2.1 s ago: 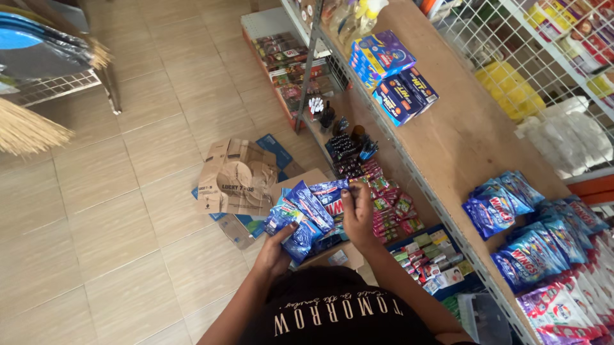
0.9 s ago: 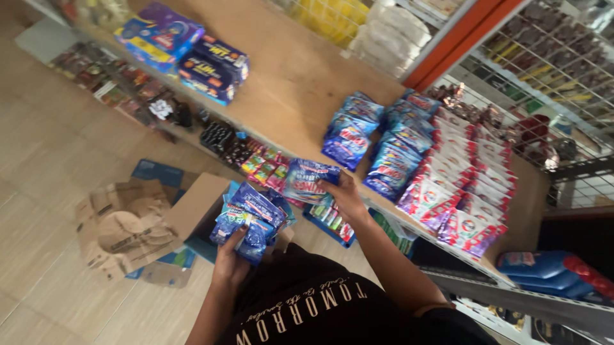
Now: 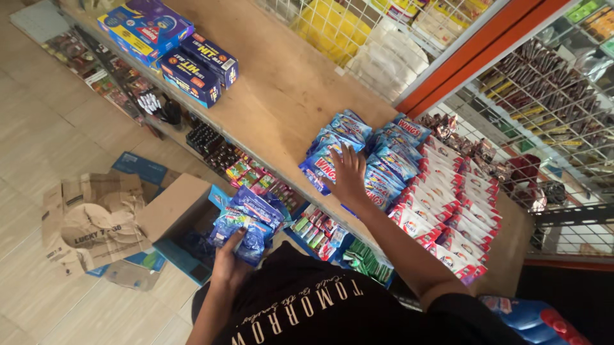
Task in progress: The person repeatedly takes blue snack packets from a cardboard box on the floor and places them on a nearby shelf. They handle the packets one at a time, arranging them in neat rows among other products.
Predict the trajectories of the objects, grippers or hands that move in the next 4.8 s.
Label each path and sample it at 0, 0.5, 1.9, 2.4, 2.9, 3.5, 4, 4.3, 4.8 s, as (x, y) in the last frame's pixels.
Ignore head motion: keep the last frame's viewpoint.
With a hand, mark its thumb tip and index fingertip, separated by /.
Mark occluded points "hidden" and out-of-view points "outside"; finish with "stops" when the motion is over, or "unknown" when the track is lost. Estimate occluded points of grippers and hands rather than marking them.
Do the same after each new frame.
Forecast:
blue Wings packet: (324, 168) (322, 169) (334, 141) (332, 142) (328, 144) (336, 154) stops
blue Wings packet: (240, 233) (248, 238) (252, 237) (251, 237) (252, 233) (261, 214) (261, 146) (266, 126) (268, 154)
blue Wings packet: (258, 208) (269, 213) (287, 211) (282, 212) (279, 208) (269, 198) (274, 142) (286, 128) (279, 119)
blue Wings packet: hidden hidden hidden hidden hidden hidden (263, 153) (263, 126) (257, 136)
left hand: (241, 232)/(242, 221) (251, 234)/(250, 221) (255, 235)/(256, 224) (253, 235)/(255, 224) (255, 230)/(255, 218) (267, 217)/(267, 205) (263, 146)/(257, 137) (271, 125)/(255, 111) (259, 146)/(252, 136)
right hand: (323, 178)/(333, 150) (322, 184)/(327, 149) (321, 153)/(324, 128) (325, 152)/(340, 122) (327, 151)/(335, 123) (271, 240)/(281, 189) (296, 214)/(310, 179) (314, 229)/(330, 199) (346, 144)/(352, 131)

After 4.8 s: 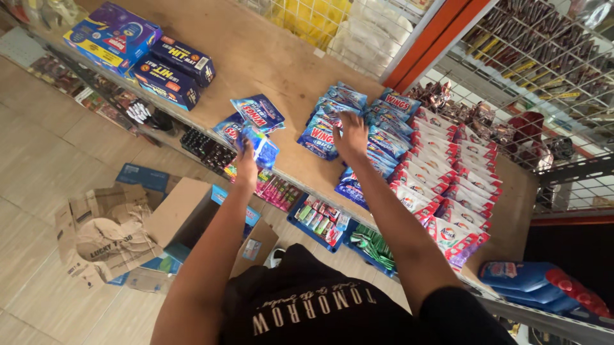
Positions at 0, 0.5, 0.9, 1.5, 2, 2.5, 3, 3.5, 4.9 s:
blue Wings packet: (321, 136) (338, 103) (299, 185) (292, 207) (278, 203) (282, 208) (291, 210) (296, 208) (289, 206)
blue Wings packet: (258, 148) (266, 222) (290, 226) (286, 239) (278, 231) (280, 243) (287, 245) stops
left hand: (248, 141)/(240, 132) (255, 210)/(267, 204) (276, 206)/(282, 196) (283, 211)/(290, 209) (271, 209)/(276, 203) (273, 211)/(274, 204) (279, 210)/(284, 207) (283, 209)/(288, 207) (281, 209)/(284, 203)
right hand: (335, 129)/(340, 114) (352, 101)/(358, 94) (317, 165)/(317, 160) (306, 183)/(304, 181) (290, 208)/(293, 194) (292, 216)/(292, 196) (313, 199)/(313, 198) (320, 185)/(322, 185) (291, 207)/(290, 198)

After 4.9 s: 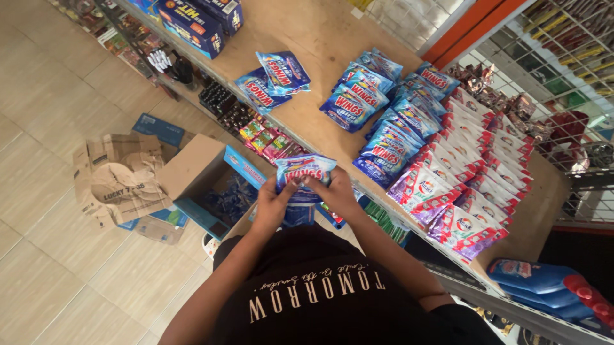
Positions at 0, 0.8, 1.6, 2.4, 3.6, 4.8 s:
blue Wings packet: (304, 178) (303, 181) (337, 114) (337, 114) (337, 114) hidden
blue Wings packet: (297, 214) (293, 215) (291, 194) (328, 268) outside outside
left hand: (295, 181)/(298, 175) (295, 185)/(295, 178) (287, 187)/(278, 165) (323, 263)/(328, 255) (457, 343)/(454, 335) outside
right hand: (306, 179)/(306, 171) (307, 190)/(307, 182) (354, 135)/(372, 114) (340, 277)/(343, 274) outside outside

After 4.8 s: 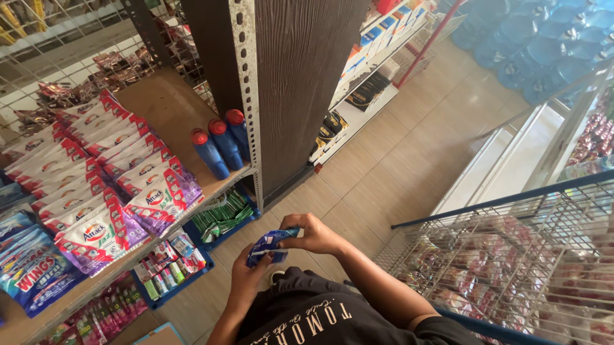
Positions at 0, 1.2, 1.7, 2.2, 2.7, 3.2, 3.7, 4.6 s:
blue Wings packet: (270, 246) (267, 235) (273, 236) (279, 237) (292, 227) (293, 228) (293, 234) (284, 220)
left hand: (270, 254)/(268, 249) (257, 245)/(264, 237) (265, 240)/(271, 233) (271, 239)/(275, 235) (288, 239)/(290, 233) (290, 240)/(292, 232) (289, 243)/(293, 235) (285, 244)/(290, 239)
right hand: (281, 248)/(281, 238) (286, 252)/(282, 220) (290, 234)/(285, 228) (291, 235)/(290, 230) (306, 226)/(304, 223) (306, 227)/(303, 224) (302, 229)/(296, 222) (299, 231)/(296, 227)

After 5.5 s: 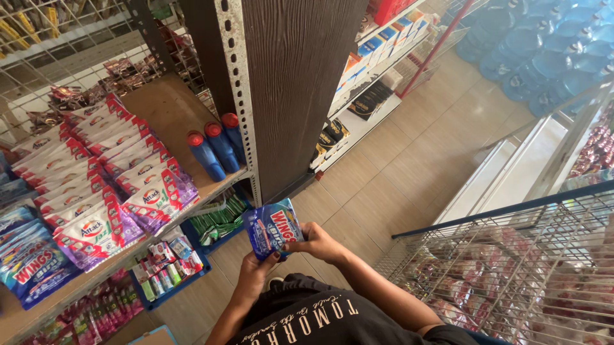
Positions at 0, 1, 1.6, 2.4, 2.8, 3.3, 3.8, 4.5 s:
blue Wings packet: (273, 229) (270, 238) (269, 239) (265, 240) (265, 242) (263, 244) (255, 248) (144, 308)
left hand: (277, 254)/(283, 248) (267, 245)/(272, 242) (267, 247)/(273, 245) (264, 247)/(269, 244) (263, 248)/(268, 245) (260, 251)/(266, 247) (253, 257)/(257, 251) (152, 318)/(157, 312)
right hand: (287, 248)/(282, 242) (283, 249)/(280, 249) (283, 250)/(278, 249) (279, 252)/(276, 251) (280, 253)/(276, 252) (276, 255)/(274, 254) (270, 260)/(268, 260) (204, 279)/(195, 269)

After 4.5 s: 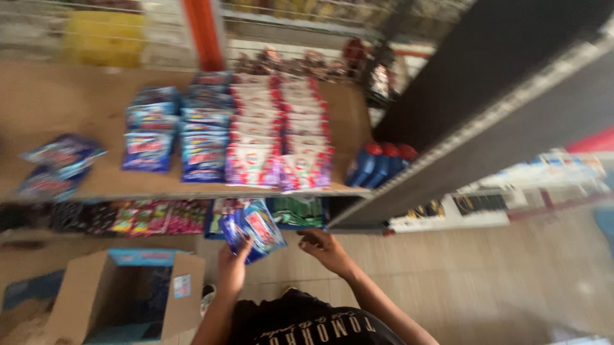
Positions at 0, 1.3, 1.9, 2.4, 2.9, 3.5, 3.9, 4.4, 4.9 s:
blue Wings packet: (252, 230) (138, 195) (162, 140) (148, 136) (151, 134) (145, 137) stops
blue Wings packet: (65, 152) (65, 152) (65, 152) (65, 152) (65, 152) (79, 141) (69, 138) (67, 230) (82, 243)
blue Wings packet: hidden (86, 143) (86, 143) (86, 143) (86, 143) (99, 147) (89, 142) (97, 237) (174, 154)
left hand: (248, 241)/(251, 239) (157, 237)/(162, 230) (138, 242)/(145, 236) (144, 240)/(152, 236) (134, 250)/(141, 245) (101, 272)/(110, 265) (120, 260)/(128, 254) (97, 231)/(113, 226) (108, 245)/(111, 235)
right hand: (302, 246)/(299, 233) (181, 204)/(186, 193) (193, 142)/(193, 123) (152, 174)/(160, 148) (155, 158)/(158, 138) (116, 164)/(118, 148) (120, 148)/(130, 144) (115, 251)/(121, 238) (193, 155)/(199, 149)

